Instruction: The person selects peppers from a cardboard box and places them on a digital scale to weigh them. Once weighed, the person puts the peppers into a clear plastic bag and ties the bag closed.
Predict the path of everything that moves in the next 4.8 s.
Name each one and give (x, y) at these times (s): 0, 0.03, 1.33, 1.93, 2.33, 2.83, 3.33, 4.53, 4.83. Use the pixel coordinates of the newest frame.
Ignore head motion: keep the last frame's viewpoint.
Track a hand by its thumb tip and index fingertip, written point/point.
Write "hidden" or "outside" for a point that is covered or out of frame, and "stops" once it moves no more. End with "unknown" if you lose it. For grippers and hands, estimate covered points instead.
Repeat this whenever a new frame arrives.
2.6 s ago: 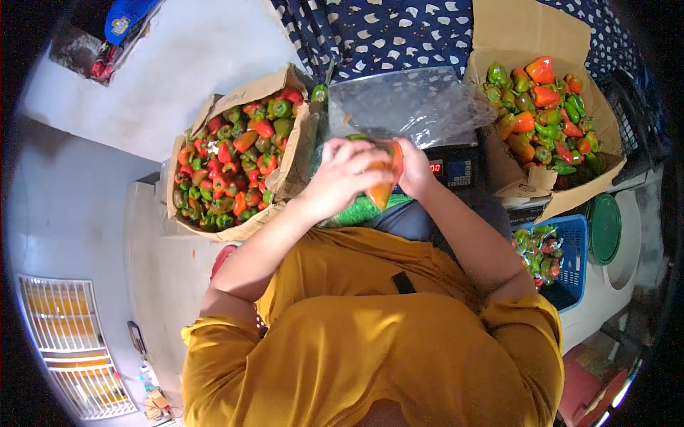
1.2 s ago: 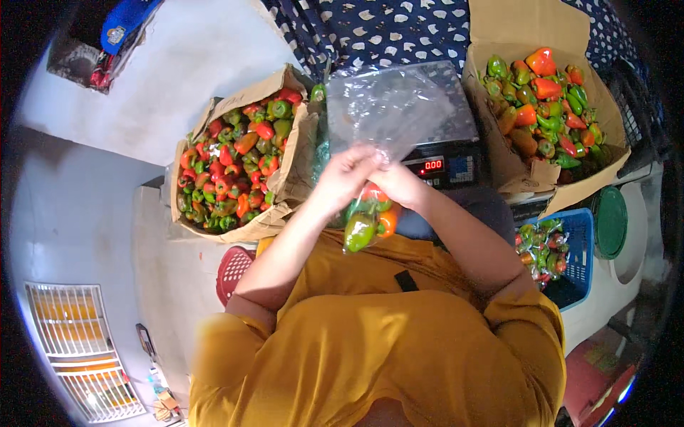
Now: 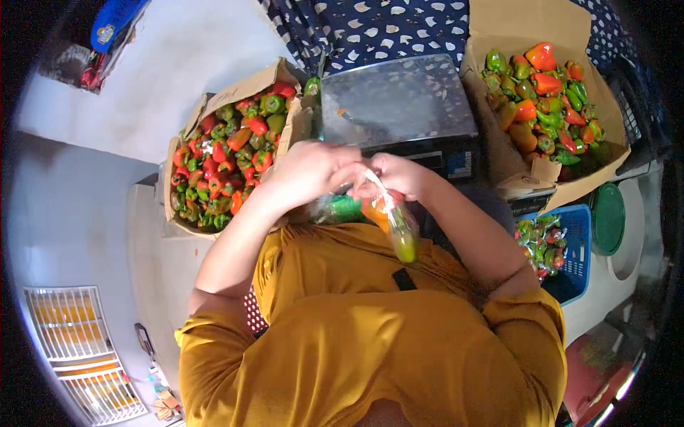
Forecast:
clear plastic bag filled with peppers: (391, 219) (388, 216) (369, 184) (348, 235) (373, 183) (371, 202) (370, 202) stops
left hand: (357, 172)/(352, 168) (356, 170)/(350, 166) (346, 181)/(350, 188) (357, 180)/(355, 179) (352, 176)/(352, 193) (359, 179)/(353, 157) (336, 145)/(332, 137) (301, 66)/(288, 44) (358, 165)/(359, 140)
right hand: (354, 194)/(350, 195) (356, 192)/(351, 193) (352, 166)/(361, 171) (357, 182)/(346, 191) (363, 158)/(362, 157) (361, 164)/(362, 168) (361, 174)/(368, 174) stops

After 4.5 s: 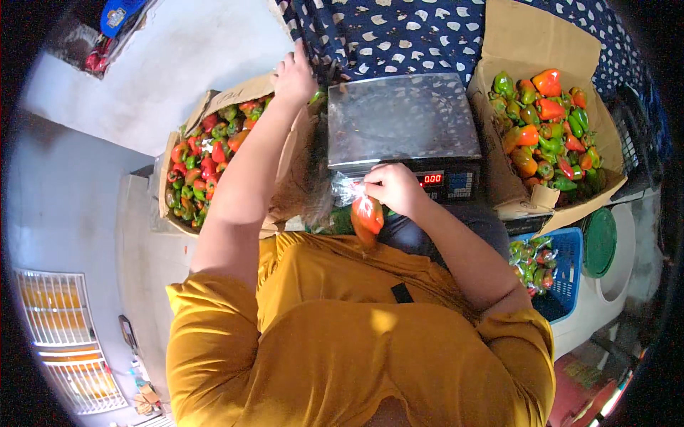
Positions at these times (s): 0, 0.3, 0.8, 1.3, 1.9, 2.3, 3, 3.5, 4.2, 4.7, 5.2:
clear plastic bag filled with peppers: (367, 216) (367, 215) (359, 215) (359, 196) (362, 187) (364, 190) (339, 164) (389, 199) (326, 191) (369, 212) (370, 193)
left hand: (311, 73)/(300, 50) (362, 180)/(364, 154) (340, 109)/(341, 105) (338, 95)/(341, 83) (369, 119)/(372, 112) (364, 181)/(368, 166) (384, 179)/(391, 179) (354, 169)/(358, 169) (372, 186)/(379, 189) (355, 181)/(358, 177) (353, 172)/(348, 169)
right hand: (366, 189)/(370, 188) (365, 187)/(369, 188) (357, 194)/(361, 193) (362, 178)/(367, 179) (366, 168)/(369, 170) (366, 167)/(370, 170) (393, 152)/(371, 150) (375, 160)/(361, 159) (385, 169)/(365, 171) (367, 181)/(359, 178) (368, 175)/(365, 168)

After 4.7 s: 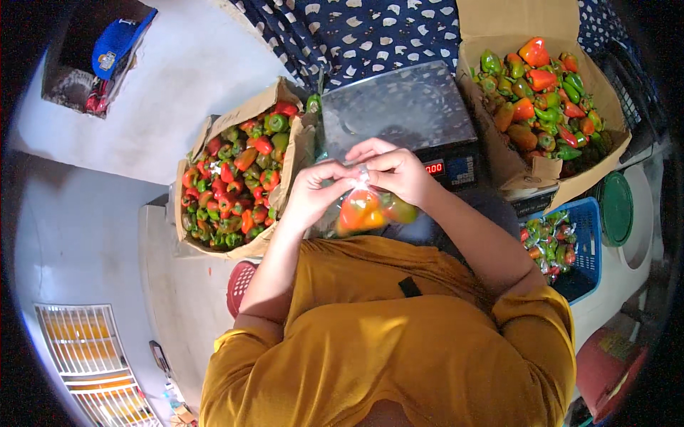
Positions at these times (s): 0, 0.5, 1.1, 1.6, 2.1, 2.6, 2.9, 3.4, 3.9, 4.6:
clear plastic bag filled with peppers: (369, 209) (368, 191) (382, 214) (392, 232) hidden hidden hidden hidden hidden hidden
left hand: (352, 181)/(354, 177) (349, 173)/(344, 171) (357, 184)/(356, 174) (372, 218)/(371, 188) (366, 205)/(357, 173) (310, 217)/(307, 201) (291, 203)/(292, 197) (325, 235)/(318, 219) (326, 226)/(323, 223) (331, 227)/(327, 225)
right hand: (361, 180)/(354, 178) (364, 174)/(360, 167) (361, 187)/(356, 181) (353, 195)/(350, 192) (359, 198)/(360, 199) (549, 219)/(549, 223) (514, 209)/(515, 203) (362, 231)/(367, 227) (362, 233)/(366, 228) (352, 230)/(368, 228)

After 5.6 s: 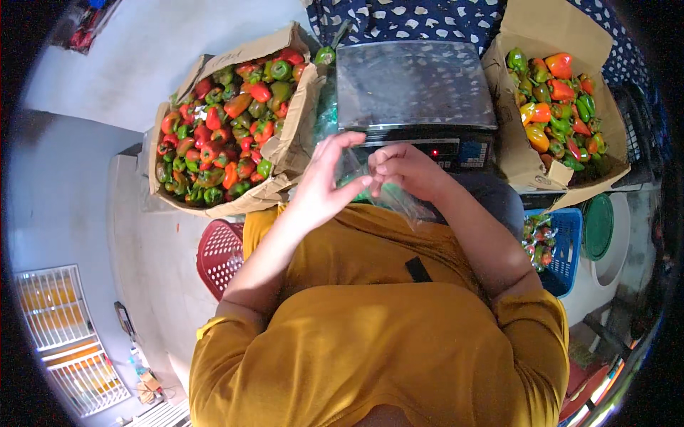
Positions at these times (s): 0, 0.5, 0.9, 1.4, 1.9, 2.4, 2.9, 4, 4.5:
empty clear plastic bag: (387, 192) (404, 198) (415, 207) (388, 183) (391, 183) (371, 158) (365, 142) stops
left hand: (362, 174)/(358, 148) (398, 170)/(391, 164) (425, 144)/(424, 136) (393, 118)/(389, 111) (381, 158)/(377, 158) (346, 152)/(345, 155) (361, 162)/(351, 164) (350, 144)/(342, 140) (350, 156)/(346, 147)
right hand: (380, 168)/(379, 177) (374, 152)/(368, 148) (407, 134)/(392, 133) (395, 123)/(390, 122) (382, 125)/(380, 119) (391, 137)/(386, 116) (359, 160)/(364, 155) (373, 162)/(379, 165) (355, 186)/(362, 163)

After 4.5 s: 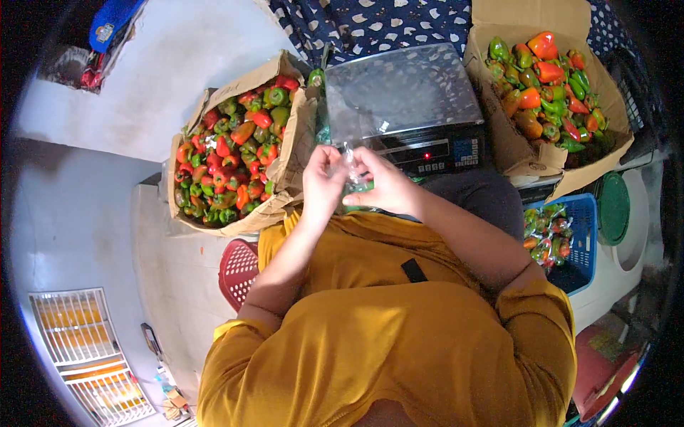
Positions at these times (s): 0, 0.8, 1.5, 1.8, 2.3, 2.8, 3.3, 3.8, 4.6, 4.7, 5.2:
empty clear plastic bag: (353, 155) (342, 166) (358, 164) (359, 164) (367, 165) (370, 222) (374, 222) (377, 223) (373, 230) (377, 232) (359, 223)
small red and green pepper pair: hidden hidden hidden hidden hidden hidden hidden (232, 118) (308, 97) (318, 94) (369, 87)
left hand: (342, 169)/(337, 160) (322, 151)/(320, 153) (330, 156)/(335, 151) (331, 158)/(328, 152) (300, 168)/(297, 154) (227, 175)/(215, 167) (225, 154)/(215, 146) (232, 115)/(225, 113) (440, 170)/(454, 161) (448, 172)/(462, 167) (382, 104)/(361, 76)
right hand: (346, 195)/(352, 174) (356, 171)/(356, 170) (366, 152)/(367, 152) (373, 152)/(365, 154) (397, 128)/(392, 131) (374, 210)/(375, 208) (379, 211)/(380, 207) (376, 213)/(378, 211) (366, 213)/(363, 201) (365, 215)/(360, 202) (366, 220)/(379, 213)

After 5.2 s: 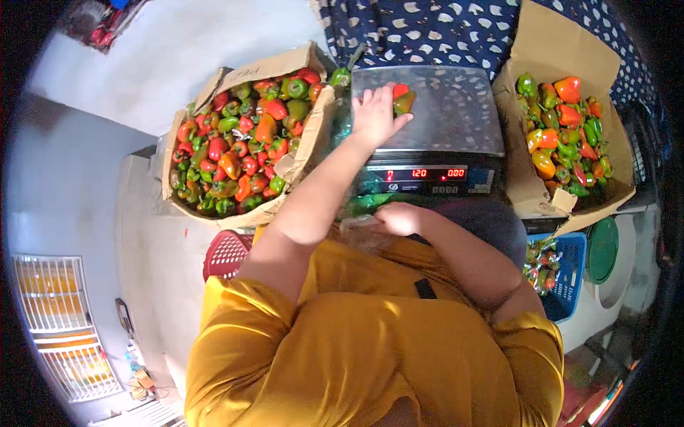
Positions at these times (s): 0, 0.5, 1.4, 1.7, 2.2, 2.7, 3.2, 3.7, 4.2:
empty clear plastic bag: (364, 233) (369, 231) (367, 231) (372, 237) (380, 214) (391, 218) (367, 219) (382, 228) (382, 228)
orange-green pepper: (265, 129) (263, 121) (448, 131) (435, 109) stops
left hand: (411, 118)/(395, 86) (274, 123)/(254, 114) (425, 140)/(418, 124) (399, 193)/(401, 172) (362, 214)/(363, 201) (379, 215)/(379, 207) (326, 184)/(323, 170) (249, 155)/(239, 140) (241, 128)/(244, 112)
right hand: (372, 231)/(385, 226) (375, 227)/(388, 224) (369, 226)/(373, 223) (362, 202)/(358, 199) (405, 196)/(412, 193) (406, 179)/(413, 162) (386, 225)/(379, 219) (401, 231)/(396, 227) (397, 230)/(395, 226)

